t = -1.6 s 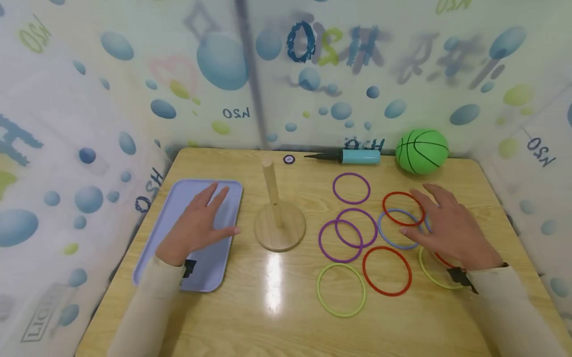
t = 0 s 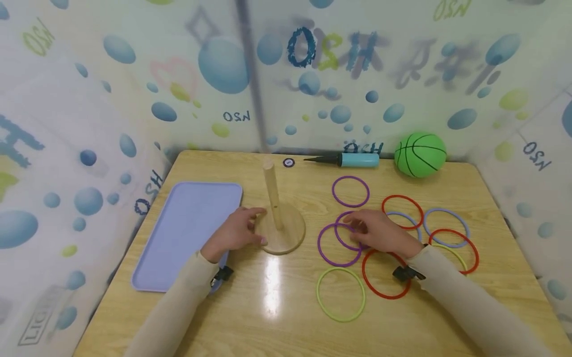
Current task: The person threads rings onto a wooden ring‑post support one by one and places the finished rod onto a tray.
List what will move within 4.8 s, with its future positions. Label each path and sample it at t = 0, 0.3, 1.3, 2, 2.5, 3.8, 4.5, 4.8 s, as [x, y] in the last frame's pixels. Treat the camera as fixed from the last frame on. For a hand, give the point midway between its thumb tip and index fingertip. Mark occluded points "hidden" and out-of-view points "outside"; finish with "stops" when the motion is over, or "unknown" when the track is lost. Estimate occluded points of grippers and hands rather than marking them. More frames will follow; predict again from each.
purple plastic ring: [340, 245] [340, 246] [327, 222] [306, 194] [281, 189] [289, 216] [295, 228] [295, 229]
right hand: [342, 229] [343, 231] [339, 208] [327, 180] [302, 177] [302, 207] [306, 219] [310, 218]

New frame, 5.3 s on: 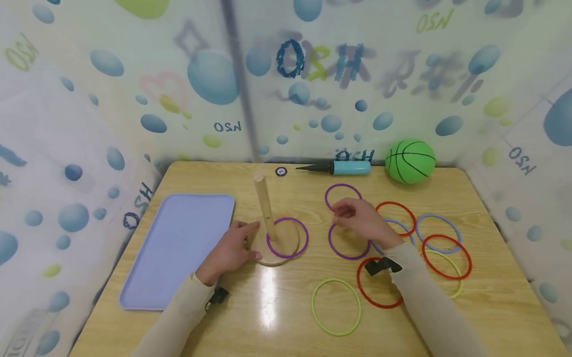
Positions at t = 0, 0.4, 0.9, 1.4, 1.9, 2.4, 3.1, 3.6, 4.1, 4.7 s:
purple plastic ring: [349, 239] [349, 239] [348, 241] [347, 243] [335, 230] [327, 218] [289, 187] [276, 198] [282, 216] [288, 232]
right hand: [328, 215] [348, 214] [349, 223] [347, 225] [343, 216] [343, 205] [315, 177] [296, 189] [298, 207] [300, 221]

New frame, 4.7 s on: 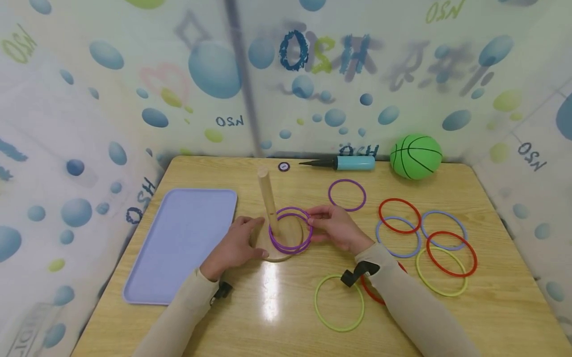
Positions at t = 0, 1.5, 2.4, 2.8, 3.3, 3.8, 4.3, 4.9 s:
purple plastic ring: [347, 195] [347, 195] [343, 199] [342, 203] [335, 199] [332, 194] [326, 192] [290, 180]
right hand: [303, 218] [334, 185] [349, 187] [349, 190] [343, 188] [343, 183] [342, 179] [314, 168]

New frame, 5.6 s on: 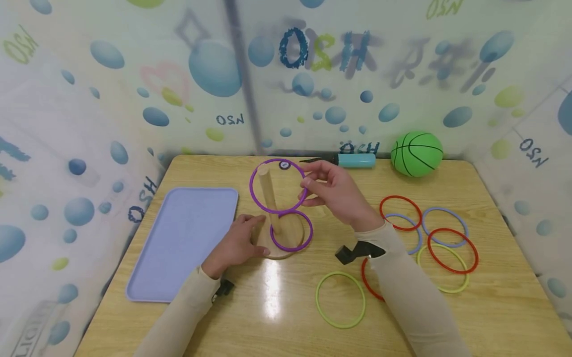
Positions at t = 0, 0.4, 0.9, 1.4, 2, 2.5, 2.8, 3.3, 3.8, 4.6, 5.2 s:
purple plastic ring: [279, 186] [285, 203] [291, 221] [292, 229] stops
yellow-green plastic ring: [341, 299] [341, 299] [341, 299] [341, 299] [341, 299] [341, 299] [341, 299] [341, 299] [340, 296] [328, 266] [323, 240]
right hand: [297, 176] [299, 192] [304, 211] [303, 219] [312, 221] [324, 234] [329, 252] [328, 267] [330, 267] [335, 247] [335, 224]

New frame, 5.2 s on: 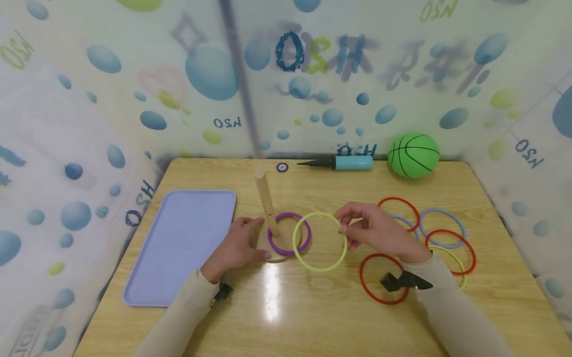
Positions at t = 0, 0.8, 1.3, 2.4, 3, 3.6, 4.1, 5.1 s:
yellow-green plastic ring: [320, 242] [281, 189] [275, 192] [288, 221] [289, 230] stops
right hand: [332, 226] [305, 181] [298, 188] [301, 213] [301, 218] [302, 224] [319, 224] [409, 238]

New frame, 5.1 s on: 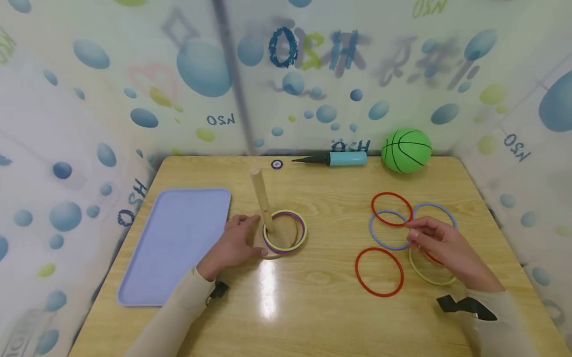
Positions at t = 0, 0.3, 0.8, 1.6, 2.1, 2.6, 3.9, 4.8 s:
yellow-green plastic ring: [433, 263] [433, 263] [433, 263] [433, 262] [428, 256] [431, 263] [402, 215] [330, 172]
right hand: [403, 232] [424, 241] [458, 256] [448, 265] [445, 256] [446, 255] [422, 206] [354, 166]

